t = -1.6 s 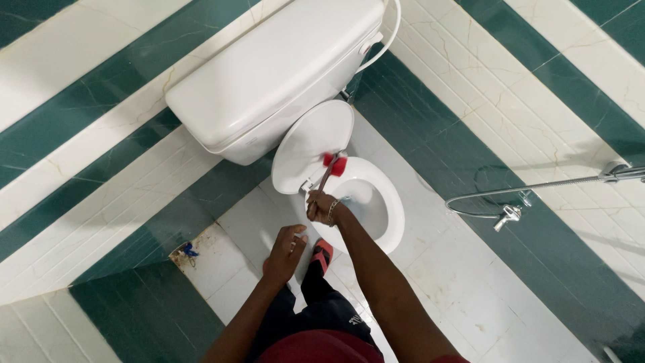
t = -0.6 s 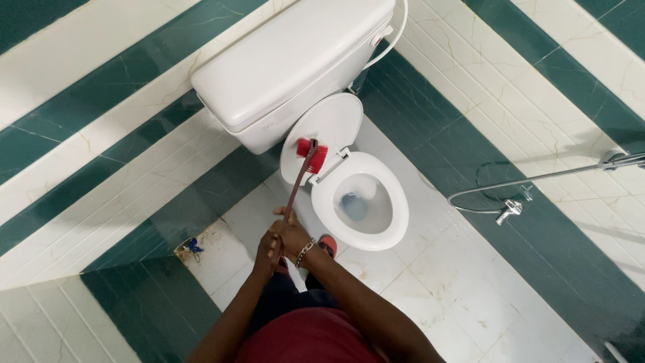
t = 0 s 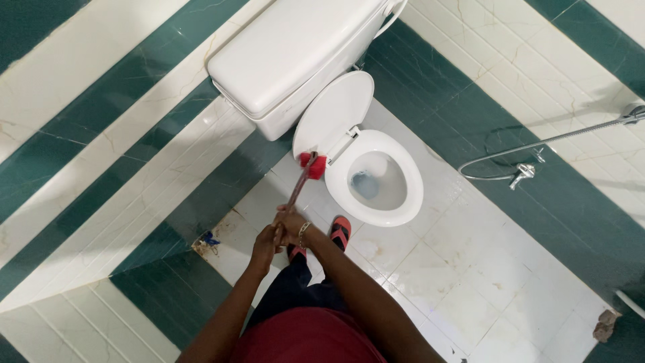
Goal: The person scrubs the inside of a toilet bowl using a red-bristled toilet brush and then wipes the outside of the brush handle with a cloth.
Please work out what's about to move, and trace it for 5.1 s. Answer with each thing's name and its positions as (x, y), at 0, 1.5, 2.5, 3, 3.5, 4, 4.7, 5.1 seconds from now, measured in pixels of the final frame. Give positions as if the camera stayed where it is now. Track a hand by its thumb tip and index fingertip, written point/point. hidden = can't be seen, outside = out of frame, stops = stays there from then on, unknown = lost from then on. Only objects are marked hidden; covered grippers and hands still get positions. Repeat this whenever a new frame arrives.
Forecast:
red-bristled toilet brush: (300, 184) (317, 172) (319, 152) (328, 157) (328, 175) (333, 176) (362, 167) (337, 189)
left hand: (276, 225)/(284, 227) (290, 216)/(290, 210) (296, 223)/(293, 212) (310, 196)/(304, 200) (316, 231)/(322, 231) (304, 222)/(307, 223) (326, 229)/(329, 228) (319, 239)/(321, 239)
right hand: (275, 214)/(277, 207) (293, 194)/(298, 186) (288, 206)/(294, 189) (299, 190)/(304, 181) (314, 210)/(327, 193) (328, 236)/(336, 200) (356, 202)/(369, 187) (342, 230)/(351, 208)

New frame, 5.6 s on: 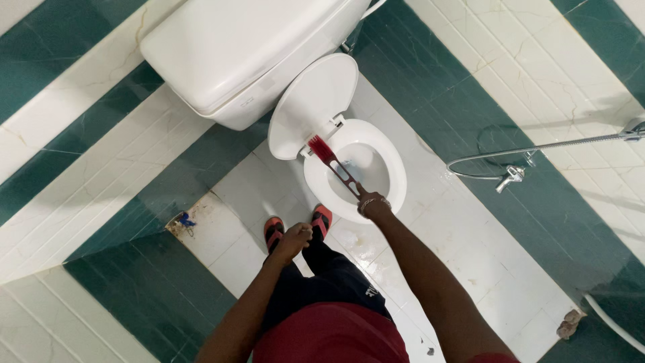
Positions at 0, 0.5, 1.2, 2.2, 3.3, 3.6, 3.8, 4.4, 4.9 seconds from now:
red-bristled toilet brush: (340, 169) (345, 167) (349, 166) (359, 161) (376, 184) (341, 164) (370, 196) (370, 210) (351, 189)
left hand: (310, 229)/(313, 228) (317, 234)/(317, 232) (310, 238)/(311, 236) (309, 239)/(309, 234) (290, 218)/(290, 219) (280, 214)/(279, 215) (276, 212)/(276, 214) (279, 220)/(279, 221) (261, 222)/(260, 223)
right hand: (361, 204)/(359, 181) (360, 200)/(362, 177) (354, 201)/(362, 182) (359, 197)/(363, 188) (349, 204)/(369, 201) (321, 197)/(340, 190) (343, 216)/(360, 217) (339, 227)/(358, 228) (324, 213)/(344, 211)

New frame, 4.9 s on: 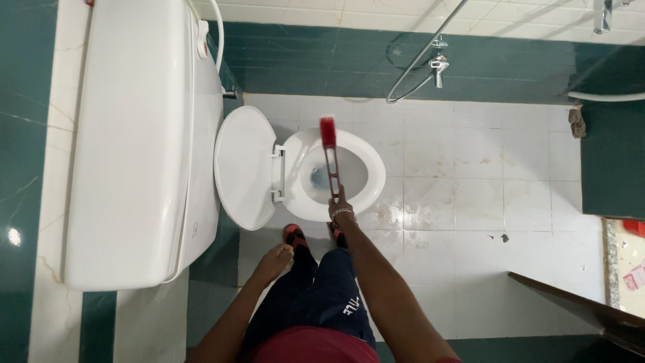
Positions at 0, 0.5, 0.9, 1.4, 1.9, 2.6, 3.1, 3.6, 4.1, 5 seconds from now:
red-bristled toilet brush: (332, 163) (354, 173) (385, 203) (384, 181) (385, 197) (371, 203) (377, 204) (388, 197) (399, 190) (357, 191)
left hand: (292, 250)/(293, 250) (308, 244)/(309, 245) (326, 233)/(329, 232) (347, 237)/(347, 235) (385, 240)/(385, 239) (384, 240)/(383, 237) (384, 240)/(382, 238) (380, 238)/(377, 234) (380, 236)/(378, 234) (382, 252)/(380, 249)
right hand: (330, 199)/(342, 183) (351, 208)/(366, 192) (392, 239)/(400, 220) (406, 208)/(404, 189) (415, 222)/(409, 202) (403, 225)/(393, 205) (404, 229)/(399, 208) (411, 224)/(407, 205) (425, 219)/(423, 200) (386, 212)/(378, 195)

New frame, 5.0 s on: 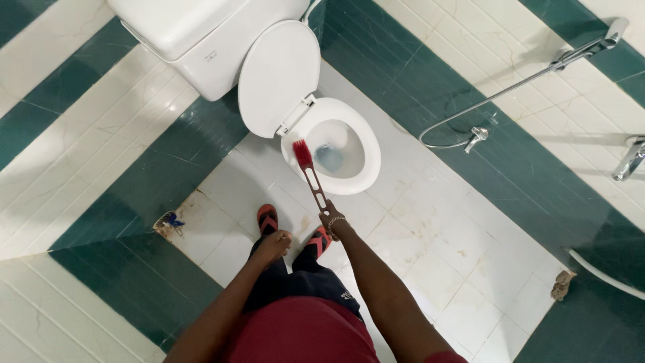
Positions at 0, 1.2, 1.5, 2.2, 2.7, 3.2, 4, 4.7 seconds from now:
red-bristled toilet brush: (313, 182) (285, 156) (312, 126) (295, 131) (299, 125) (302, 154) (311, 131) (332, 124)
left hand: (290, 238)/(293, 238) (242, 189)/(245, 193) (232, 181)/(236, 184) (234, 182)/(236, 185) (232, 188)/(234, 191) (239, 185)/(242, 189) (230, 185)/(236, 187) (262, 176)/(266, 180)
right hand: (321, 215)/(327, 200) (273, 188)/(288, 182) (297, 158)/(311, 157) (293, 167)/(308, 155) (300, 154)/(312, 145) (287, 180)/(290, 182) (308, 140)/(306, 145) (332, 137)/(329, 137)

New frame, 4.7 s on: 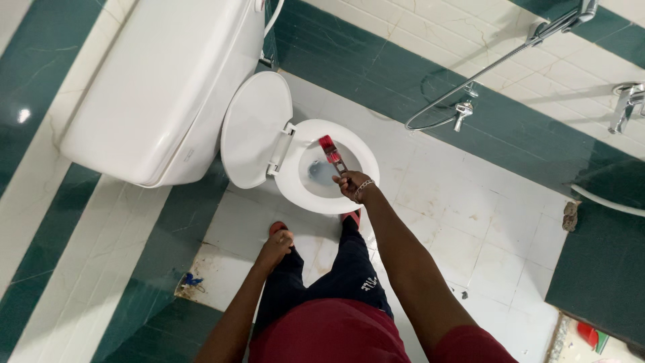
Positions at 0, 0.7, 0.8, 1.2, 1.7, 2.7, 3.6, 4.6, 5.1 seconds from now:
red-bristled toilet brush: (338, 162) (327, 169) (331, 188) (324, 178) (381, 190) (411, 166) (438, 149) (406, 129) (422, 137)
left hand: (290, 239)/(293, 238) (353, 212)/(353, 210) (343, 224)/(342, 221) (350, 236)/(349, 233) (367, 255)/(364, 249) (446, 237)/(439, 234) (489, 187)/(481, 186) (485, 192)/(474, 192) (491, 196)/(479, 196)
right hand: (343, 175)/(339, 175) (340, 184)/(337, 184) (346, 202)/(343, 201) (349, 190)/(342, 186) (400, 193)/(399, 191) (441, 164)/(427, 157) (473, 145)/(458, 141) (441, 127)/(424, 125) (456, 135)/(444, 137)

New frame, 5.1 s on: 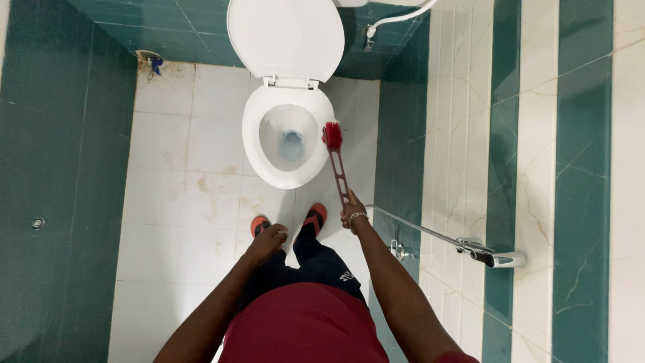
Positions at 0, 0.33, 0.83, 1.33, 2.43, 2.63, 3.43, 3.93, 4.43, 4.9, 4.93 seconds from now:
red-bristled toilet brush: (339, 166) (329, 187) (318, 182) (307, 186) (276, 170) (285, 173) (264, 154) (270, 127) (282, 110) (272, 111) (268, 116)
left hand: (286, 235)/(287, 232) (269, 232)/(271, 228) (245, 247)/(249, 246) (254, 254)/(259, 251) (247, 238)/(251, 238) (246, 232)/(252, 231) (247, 208)/(252, 207) (272, 202)/(274, 202) (265, 199)/(267, 198) (256, 206)/(259, 206) (256, 206)/(259, 206)
right hand: (349, 200)/(347, 194) (339, 221)/(338, 213) (323, 212)/(324, 202) (319, 216)/(316, 208) (287, 196)/(289, 186) (299, 200)/(302, 194) (277, 175)/(278, 179) (277, 147)/(286, 149) (290, 131)/(290, 132) (275, 127)/(274, 131) (274, 135)/(273, 139)

